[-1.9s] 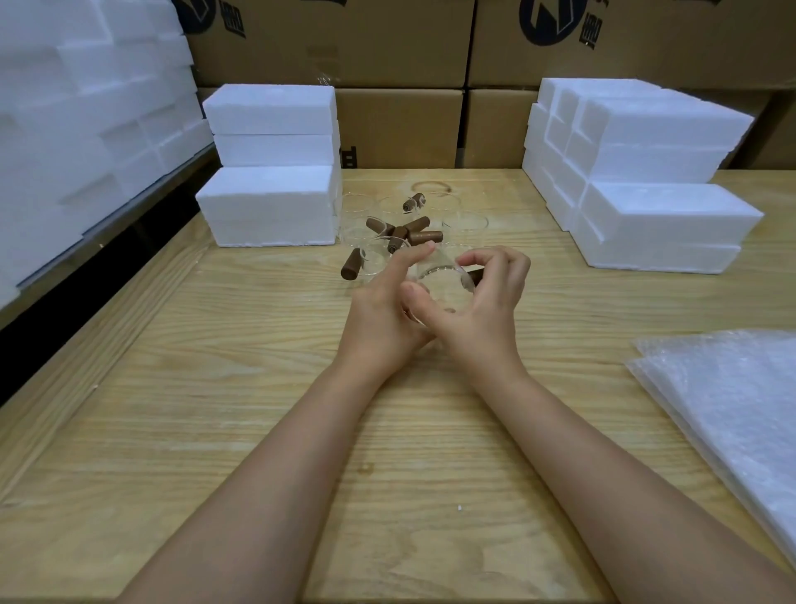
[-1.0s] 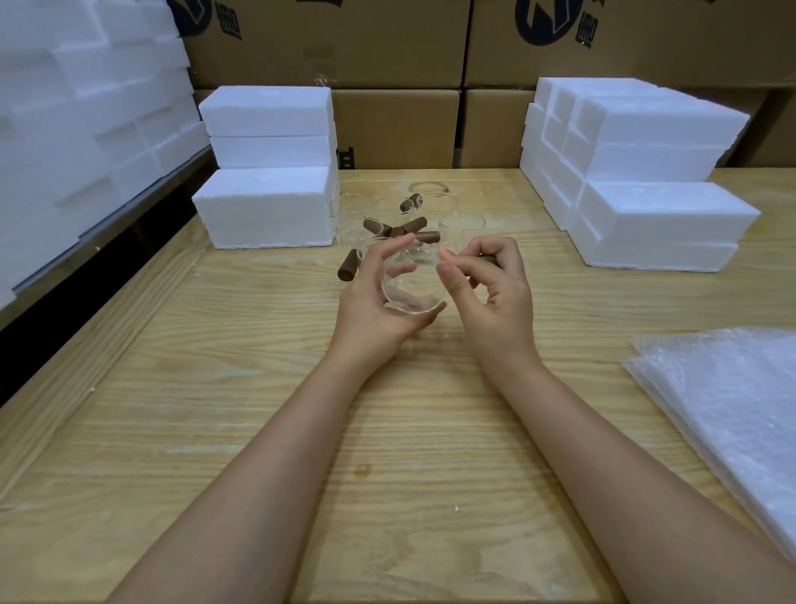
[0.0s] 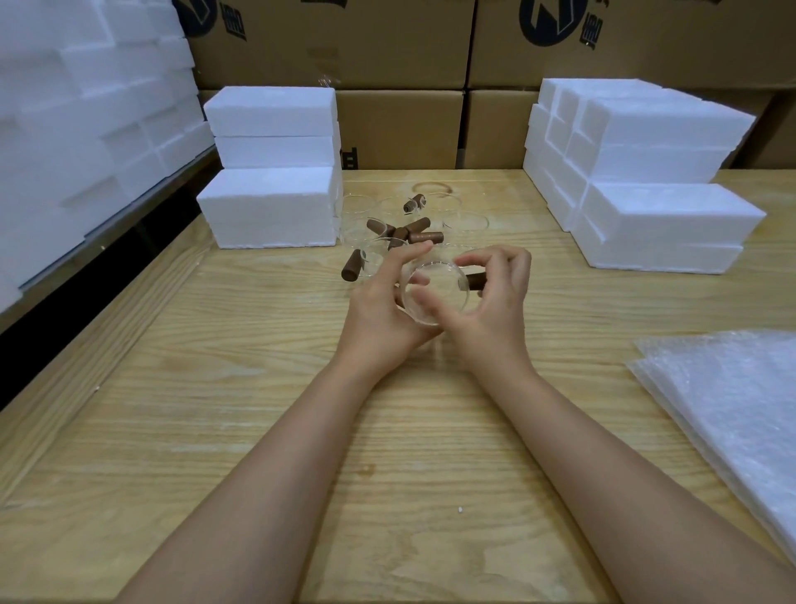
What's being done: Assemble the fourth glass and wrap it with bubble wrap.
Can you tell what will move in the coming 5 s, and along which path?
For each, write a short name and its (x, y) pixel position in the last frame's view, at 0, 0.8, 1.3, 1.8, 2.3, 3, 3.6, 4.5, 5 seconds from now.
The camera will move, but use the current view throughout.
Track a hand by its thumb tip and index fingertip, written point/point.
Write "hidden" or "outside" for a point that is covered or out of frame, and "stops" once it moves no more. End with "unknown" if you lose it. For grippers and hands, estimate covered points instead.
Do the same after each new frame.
clear glass cup with wooden handle: (434, 289) (423, 272) (408, 265) (418, 265) (424, 252) (429, 251) (431, 252) (438, 243) (445, 253)
left hand: (451, 314)/(432, 245) (417, 248)/(411, 245) (394, 253)/(407, 240) (388, 250)/(408, 239) (398, 261)/(417, 254) (413, 260)/(411, 240) (408, 262)/(417, 241) (419, 272)/(430, 258) (432, 284)/(420, 253)
right hand: (409, 283)/(452, 261) (494, 248)/(481, 250) (431, 258)/(481, 250) (406, 279)/(448, 261) (443, 257)/(438, 265) (422, 270)/(461, 257) (449, 257)/(458, 246) (463, 245)/(432, 251) (442, 256)/(467, 244)

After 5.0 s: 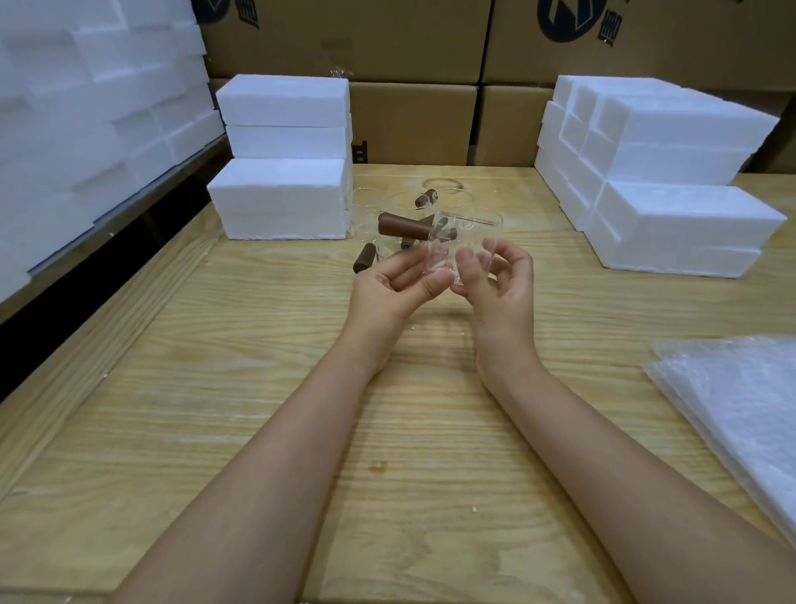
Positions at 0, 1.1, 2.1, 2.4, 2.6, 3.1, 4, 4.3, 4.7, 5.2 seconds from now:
clear glass cup with wooden handle: (461, 248) (442, 248) (449, 261) (441, 254) (434, 257) (446, 266) (427, 268) (419, 266) stops
left hand: (448, 280)/(435, 248) (453, 280)/(430, 248) (458, 286)/(441, 251) (460, 275)/(426, 238) (447, 271)/(438, 251) (467, 297)/(439, 247) (414, 244)/(431, 250) (398, 237)/(427, 248) (412, 244)/(428, 243) (416, 239)/(435, 241)
right hand: (460, 251)/(485, 240) (433, 272)/(497, 220) (470, 256)/(467, 237) (475, 243)/(491, 232) (474, 249)/(483, 256) (504, 243)/(501, 272) (435, 263)/(442, 260) (435, 265)/(434, 247) (469, 242)/(442, 252) (454, 251)/(434, 224)

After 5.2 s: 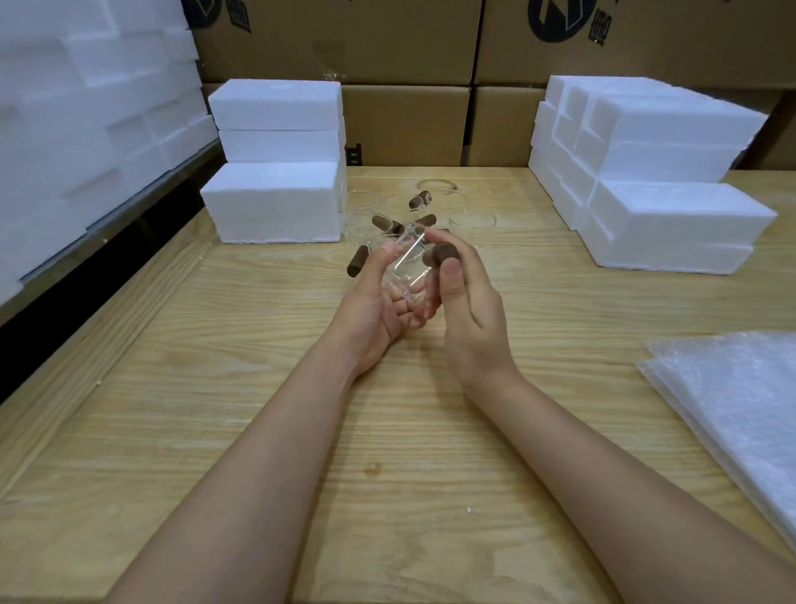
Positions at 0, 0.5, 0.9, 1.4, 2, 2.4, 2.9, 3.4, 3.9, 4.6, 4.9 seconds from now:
clear glass cup with wooden handle: (413, 265) (432, 263) (437, 271) (433, 271) (413, 270) (409, 272) (418, 256) (411, 249) (409, 251) (430, 264) (439, 275)
left hand: (408, 241)/(427, 242) (436, 272)/(444, 252) (453, 316)/(424, 239) (441, 285)/(435, 246) (409, 254)/(435, 253) (402, 257)/(428, 258) (396, 256)/(420, 228) (389, 249)/(408, 219) (407, 259)/(398, 220) (449, 298)/(427, 242) (463, 312)/(429, 240)
right hand: (445, 252)/(425, 226) (467, 247)/(474, 253) (500, 261)/(478, 270) (482, 241)/(485, 268) (421, 268)/(418, 243) (419, 257)/(399, 242) (386, 291)/(385, 275) (384, 294)/(378, 282) (471, 249)/(457, 246) (490, 247)/(486, 256) (492, 252)/(488, 269)

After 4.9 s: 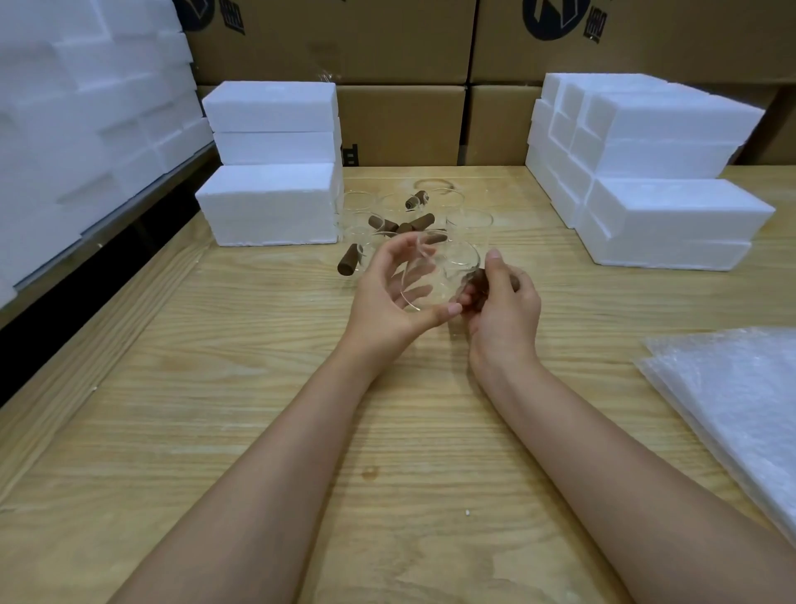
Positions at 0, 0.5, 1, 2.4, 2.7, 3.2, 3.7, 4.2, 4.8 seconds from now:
clear glass cup with wooden handle: (435, 275) (427, 275) (428, 274) (412, 273) (419, 275) (411, 271) (421, 266) (444, 280) (425, 274)
left hand: (460, 312)/(425, 240) (451, 311)/(416, 246) (441, 302)/(421, 239) (444, 309)/(397, 254) (446, 303)/(401, 246) (440, 303)/(396, 249) (448, 309)/(404, 246) (445, 303)/(430, 241) (445, 301)/(407, 243)
right hand: (489, 251)/(484, 269) (471, 263)/(472, 268) (470, 268)/(471, 264) (461, 245)/(465, 256) (464, 252)/(473, 264) (455, 251)/(461, 260) (472, 239)/(468, 260) (476, 270)/(471, 267) (473, 255)/(467, 260)

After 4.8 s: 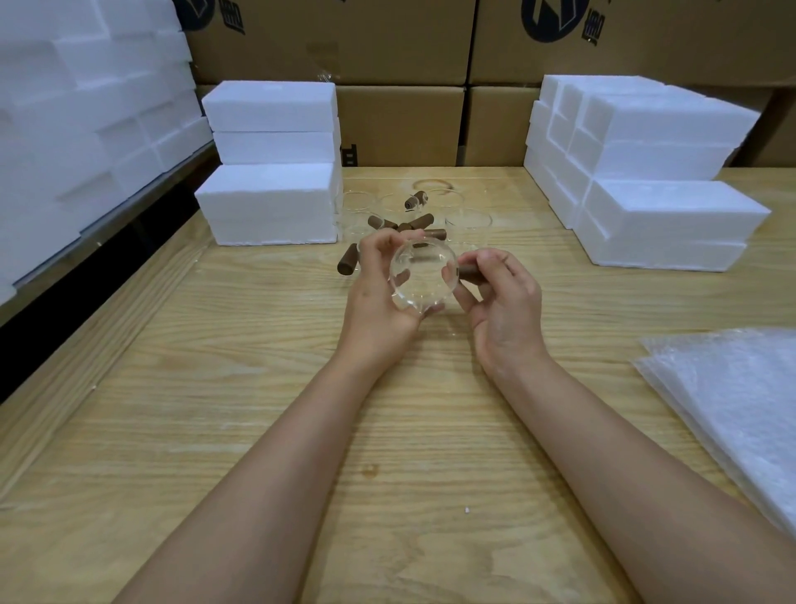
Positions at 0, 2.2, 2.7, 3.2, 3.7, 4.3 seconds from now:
clear glass cup with wooden handle: (424, 274) (438, 340) stops
bubble wrap bag: (740, 408) (544, 211) (464, 268) (478, 274) (483, 277) (503, 268)
left hand: (445, 300)/(407, 243) (474, 365)/(447, 305) (432, 280)/(401, 273) (413, 269)/(424, 238) (401, 256)/(409, 226) (418, 262)/(433, 226)
right hand: (472, 255)/(466, 260) (604, 184)/(596, 172) (540, 262)/(521, 257) (578, 288)/(569, 263) (513, 357)/(515, 365) (497, 334)/(490, 332)

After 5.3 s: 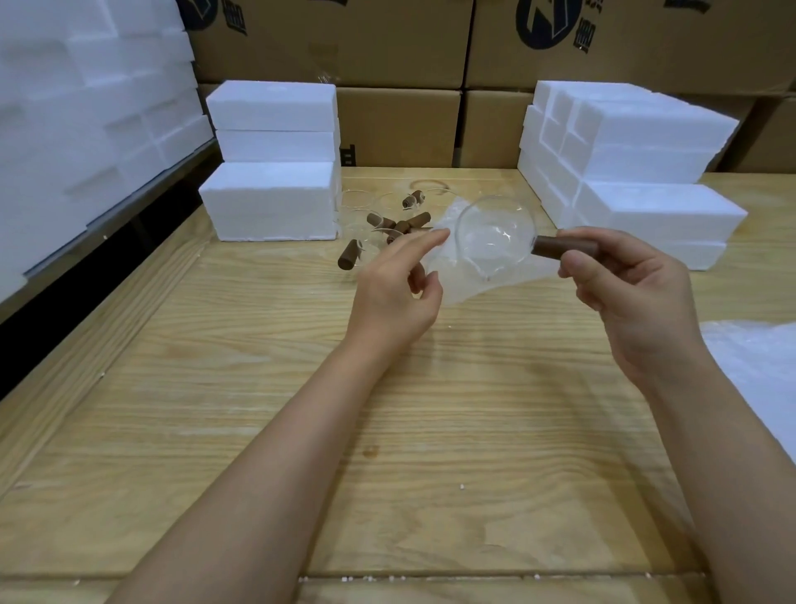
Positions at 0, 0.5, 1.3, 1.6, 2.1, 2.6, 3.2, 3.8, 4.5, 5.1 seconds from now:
clear glass cup with wooden handle: (495, 237) (480, 265) (520, 238) (533, 251) (490, 262) (462, 262) (447, 265) (436, 270) (441, 300) (444, 308)
bubble wrap bag: (488, 253) (486, 261) (522, 260) (519, 258) (514, 274) (492, 270) (479, 268) (478, 236) (477, 248) (483, 263)
left hand: (425, 276)/(441, 233) (434, 268)/(449, 222) (428, 255)/(409, 226) (451, 261)/(413, 215) (473, 275)/(466, 255) (482, 241)/(459, 223) (460, 231)/(431, 228) (440, 223)/(430, 220) (451, 285)/(432, 254) (423, 287)/(440, 283)
right hand: (561, 257)/(560, 233) (535, 276)/(537, 252) (587, 244)/(589, 231) (615, 239)/(589, 233) (560, 253)/(546, 247) (504, 297)/(495, 282) (505, 323)/(497, 279) (519, 249)/(519, 253) (502, 252)/(501, 254) (496, 248)/(496, 260)

